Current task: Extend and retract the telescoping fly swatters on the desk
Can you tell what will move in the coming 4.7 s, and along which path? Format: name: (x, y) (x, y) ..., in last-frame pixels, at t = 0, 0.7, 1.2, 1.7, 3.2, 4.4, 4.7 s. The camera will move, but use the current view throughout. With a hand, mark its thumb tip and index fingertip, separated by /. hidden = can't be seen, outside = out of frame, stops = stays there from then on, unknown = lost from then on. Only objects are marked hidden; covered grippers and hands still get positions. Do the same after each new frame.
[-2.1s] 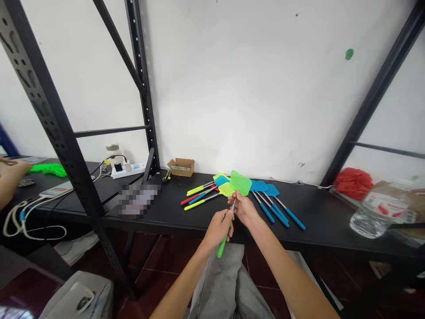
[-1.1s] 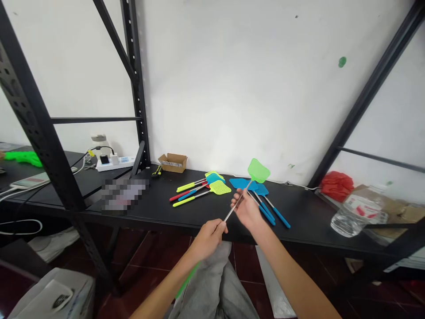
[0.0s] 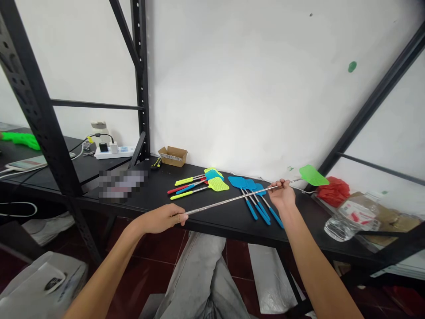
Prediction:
green fly swatter: (234, 198) (219, 202) (216, 201) (229, 204) hidden (232, 193) (232, 193)
yellow fly swatter: (201, 190) (201, 190) (201, 190) (201, 190) (215, 203) stops
left hand: (190, 215)/(181, 227) (209, 212)/(203, 226) (212, 208)/(208, 222) (220, 207)/(216, 221) (212, 211)/(214, 209) (216, 211)/(208, 222) (217, 207)/(212, 220)
right hand: (288, 181)/(283, 182) (236, 183)/(231, 193) (229, 186)/(222, 187) (228, 190)/(221, 193) (227, 183)/(226, 184) (236, 179)/(233, 181) (223, 185)/(221, 191)

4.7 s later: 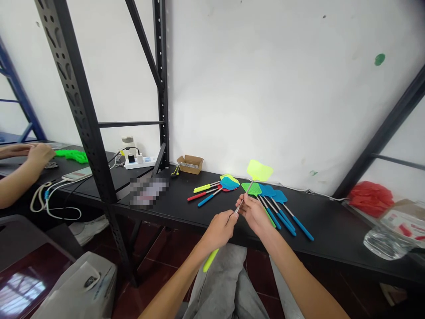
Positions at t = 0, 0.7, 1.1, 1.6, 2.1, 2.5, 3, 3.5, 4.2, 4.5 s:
yellow fly swatter: (236, 211) (256, 209) (251, 207) (257, 202) (252, 202) (246, 200) (238, 204) (220, 205) (258, 199) (256, 202)
blue fly swatter: (218, 191) (218, 191) (218, 191) (218, 191) (218, 191) (218, 191) (218, 191) (218, 191) (217, 193) (230, 197)
left hand: (238, 214)/(233, 227) (229, 228)/(214, 237) (214, 221)/(203, 231) (220, 222)/(207, 228) (228, 219)/(222, 231) (234, 216)/(229, 227) (234, 209)/(231, 222) (225, 197)/(229, 206) (208, 204)/(207, 203) (219, 211)/(221, 208)
right hand: (242, 192)/(240, 198) (303, 180)/(302, 184) (305, 180)/(304, 182) (311, 178)/(308, 180) (285, 178)/(283, 184) (258, 185)/(253, 191) (271, 170)/(264, 171) (226, 220)/(220, 214) (260, 202)/(257, 208) (250, 193)/(249, 196)

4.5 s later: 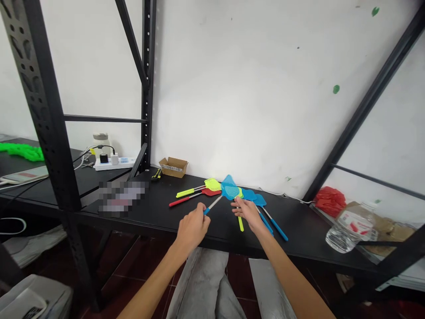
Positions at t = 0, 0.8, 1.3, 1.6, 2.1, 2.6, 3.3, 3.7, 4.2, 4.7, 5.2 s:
blue fly swatter: (214, 203) (227, 218) (233, 216) (240, 211) (237, 208) (244, 206) (241, 213) (243, 205) (235, 203) (233, 205) (239, 204)
red fly swatter: (196, 195) (196, 195) (196, 195) (196, 195) (196, 195) (196, 195) (196, 195) (196, 195) (195, 196) (193, 198) (222, 204)
left hand: (203, 217)/(205, 214) (228, 218)/(225, 230) (223, 225)/(211, 238) (210, 227)/(196, 240) (187, 226)/(177, 235) (186, 220)/(178, 230) (215, 222)/(211, 232) (221, 215)/(218, 232) (183, 201)/(182, 198) (182, 208)/(182, 208) (211, 222)/(212, 220)
right hand: (234, 199)/(233, 202) (231, 197)/(230, 200) (260, 184)/(262, 186) (284, 184)/(285, 184) (297, 185)/(297, 185) (313, 183)/(306, 189) (259, 187)/(254, 196) (221, 204)/(218, 206) (231, 206)/(236, 209) (230, 208)/(231, 210) (228, 195)/(226, 196)

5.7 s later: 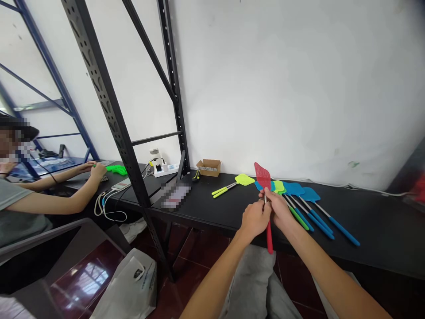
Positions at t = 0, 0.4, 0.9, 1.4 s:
red fly swatter: (266, 206) (276, 214) (267, 210) (259, 221)
left hand: (268, 203)/(269, 211) (272, 226)/(270, 240) (260, 220)/(262, 229) (244, 236)/(243, 250)
right hand: (261, 187)/(262, 193) (287, 183)/(289, 186) (284, 180)/(283, 186) (300, 178)/(300, 180)

